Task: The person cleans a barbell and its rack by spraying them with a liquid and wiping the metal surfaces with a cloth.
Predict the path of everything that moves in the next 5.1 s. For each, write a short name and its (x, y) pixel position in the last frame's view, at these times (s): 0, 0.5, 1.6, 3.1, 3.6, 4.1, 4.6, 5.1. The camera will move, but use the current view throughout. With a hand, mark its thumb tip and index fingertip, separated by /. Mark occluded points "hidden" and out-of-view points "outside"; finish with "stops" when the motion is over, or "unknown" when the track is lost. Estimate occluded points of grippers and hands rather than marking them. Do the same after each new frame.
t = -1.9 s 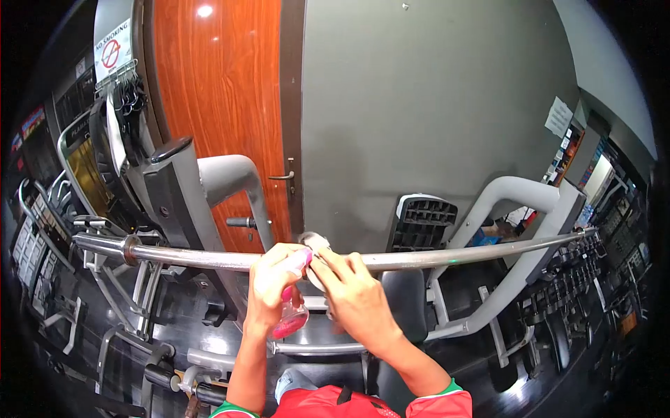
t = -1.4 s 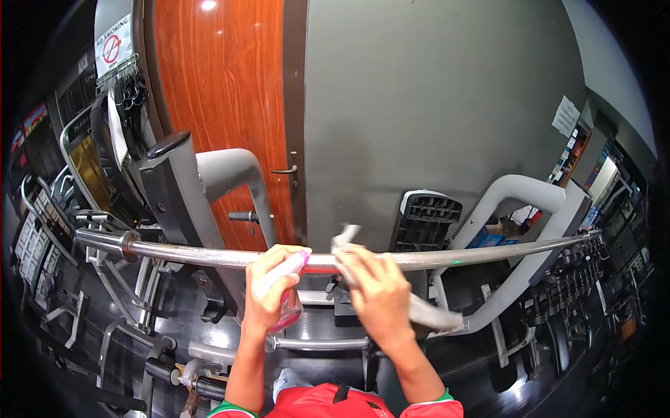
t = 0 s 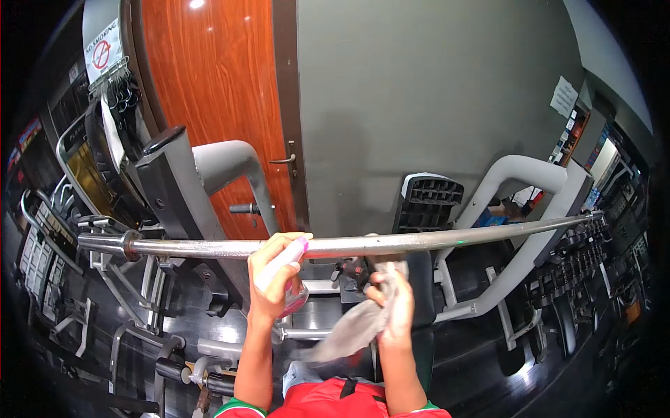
pink spray bottle: (290, 281) (292, 282) (301, 284) (367, 278) (369, 267) (349, 285) (353, 283) (355, 271)
grey cleaning cloth: (366, 313) (359, 296) (377, 252) (451, 276) (443, 298) (402, 281) (415, 280) (408, 271)
left hand: (292, 266)/(304, 248) (293, 266)/(303, 253) (312, 276)/(314, 260) (375, 284)/(375, 277) (381, 271)/(377, 263) (369, 256)/(378, 237) (369, 270)/(373, 258) (371, 271)/(372, 258)
right hand: (394, 263)/(387, 267) (368, 275)/(359, 284) (381, 273)/(372, 246) (452, 263)/(455, 247) (472, 258)/(468, 238) (405, 271)/(406, 240) (419, 267)/(426, 234) (405, 274)/(413, 244)

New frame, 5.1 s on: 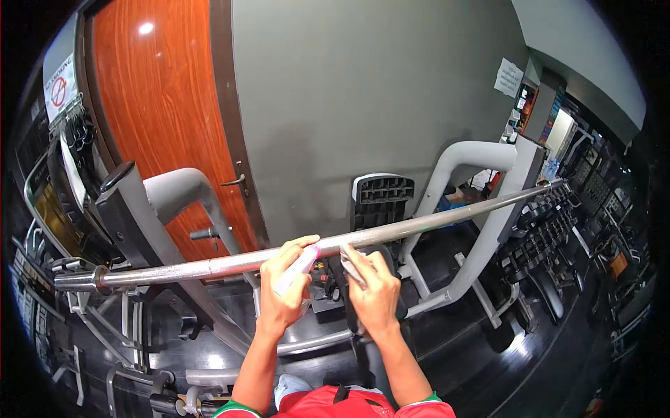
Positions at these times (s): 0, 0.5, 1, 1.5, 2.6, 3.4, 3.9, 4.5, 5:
pink spray bottle: (297, 276) (296, 275) (298, 276) (299, 278) (330, 273) (352, 265) stops
grey cleaning cloth: (353, 270) (346, 293) (354, 290) (385, 288) (389, 269) (415, 266) (394, 282) (401, 284) (381, 277)
left hand: (309, 273)/(313, 262) (305, 277)/(310, 260) (311, 276)/(310, 270) (306, 280)/(310, 267) (337, 277)/(344, 258) (360, 269)/(361, 257) stops
right hand: (352, 273)/(351, 243) (350, 254)/(347, 252) (366, 251)/(364, 254) (426, 244)/(419, 244) (411, 247)/(389, 222) (430, 246)/(428, 226) (405, 246)/(401, 242) (409, 246)/(400, 248) (384, 250)/(375, 262)

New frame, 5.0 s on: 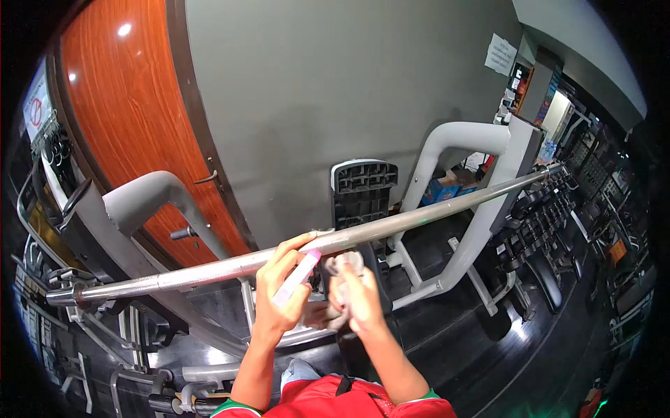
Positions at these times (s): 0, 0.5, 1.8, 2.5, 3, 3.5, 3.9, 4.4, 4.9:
pink spray bottle: (296, 280) (298, 281) (295, 280) (299, 282) (329, 280) (395, 251) (403, 247) (400, 256) (386, 247)
grey cleaning cloth: (340, 287) (431, 258) (392, 257) (422, 235) (395, 246) (432, 257) (423, 280) (431, 205) (433, 238)
left hand: (306, 287)/(308, 270) (305, 287)/(307, 271) (304, 285)/(310, 269) (315, 271)/(311, 268) (341, 281)/(339, 258) (407, 255)/(400, 249) (416, 245)/(402, 244) (411, 247)/(407, 242) (399, 227)/(400, 229)
right hand: (343, 258)/(334, 271) (435, 251)/(435, 241) (396, 253)/(385, 222) (421, 238)/(422, 213) (398, 250)/(401, 221) (442, 250)/(435, 245) (436, 275)/(441, 243) (432, 220)/(434, 197) (448, 209)/(451, 197)

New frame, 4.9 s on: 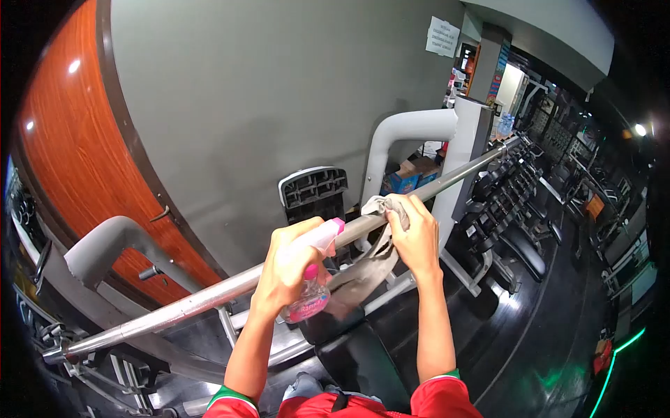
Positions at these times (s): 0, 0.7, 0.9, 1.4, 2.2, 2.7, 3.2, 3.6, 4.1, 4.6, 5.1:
pink spray bottle: (310, 274) (309, 257) (310, 253) (318, 252) (324, 251) (329, 252) (329, 254) (352, 239) (373, 226) (374, 236) (372, 236)
grey cleaning cloth: (375, 248) (390, 239) (363, 221) (404, 241) (348, 312) (386, 238) (385, 262) (380, 212) (400, 190) (422, 218) (385, 204)
left hand: (318, 253)/(326, 251) (316, 251)/(322, 251) (318, 254)/(325, 251) (322, 256)/(326, 252) (329, 254)/(332, 253) (333, 253)/(332, 253) (335, 259)/(335, 252) (357, 243)/(357, 240) (379, 215)/(368, 222) (373, 212)/(364, 222) (367, 213)/(364, 220)
right hand: (387, 214)/(388, 201) (411, 209)/(411, 195) (368, 236)/(365, 214) (421, 219)/(428, 208) (396, 232)/(384, 224) (377, 241)/(372, 231) (405, 218)/(412, 219) (377, 213)/(381, 205) (406, 194)/(406, 186) (417, 198)/(407, 191) (391, 204)/(382, 199)

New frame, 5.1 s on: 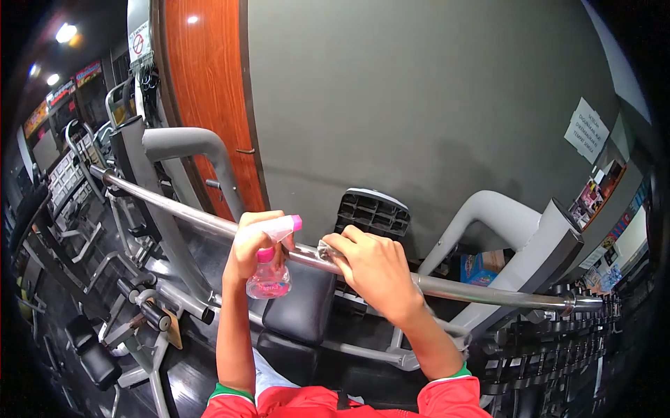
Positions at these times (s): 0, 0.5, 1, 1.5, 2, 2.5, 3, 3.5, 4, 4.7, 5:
pink spray bottle: (269, 258) (268, 260) (320, 286) (296, 276) (298, 279) (301, 276) (299, 276) (296, 283) stops
grey cleaning cloth: (330, 252) (407, 310) (410, 305) (357, 258) (411, 310) (349, 253) (425, 294) (340, 308) (334, 296) (330, 299) (384, 324)
left hand: (271, 235)/(286, 245) (276, 238)/(286, 248) (346, 283)/(326, 280) (307, 257)/(320, 261) (291, 257)/(318, 264) (293, 231)/(327, 248) (296, 233)/(317, 257) (308, 240)/(320, 259) (308, 238)/(316, 262) (304, 242)/(320, 259) (302, 243)/(314, 264)
right hand: (336, 256)/(333, 245) (413, 287)/(412, 271) (416, 296)/(416, 271) (365, 273)/(362, 256) (422, 297)/(422, 281) (346, 268)/(347, 254) (419, 299)/(426, 284) (359, 294)/(367, 287) (368, 280)/(363, 267) (363, 280)/(356, 269) (437, 303)/(420, 300)

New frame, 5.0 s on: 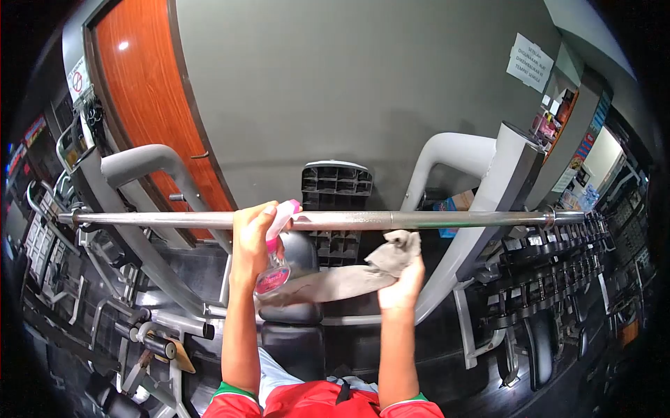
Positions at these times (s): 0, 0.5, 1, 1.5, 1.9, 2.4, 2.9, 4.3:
pink spray bottle: (275, 252) (288, 256) (359, 253) (356, 242) (358, 240) (354, 243) (357, 246) (360, 241)
grey cleaning cloth: (372, 272) (449, 269) (442, 274) (389, 216) (448, 260) (439, 249) (428, 241) (448, 257)
left hand: (271, 206)/(287, 226) (283, 203)/(305, 221) (390, 204)/(384, 230) (373, 190)/(374, 222) (377, 191)/(375, 221) (372, 192)/(374, 219) (373, 194)/(377, 217) (376, 199)/(373, 221)
right hand: (417, 238)/(399, 238) (460, 268)/(460, 256) (459, 255)/(455, 244) (392, 224)/(393, 211) (445, 216)/(444, 208) (444, 226)/(448, 211) (428, 237)/(438, 232) (470, 236)/(464, 238)

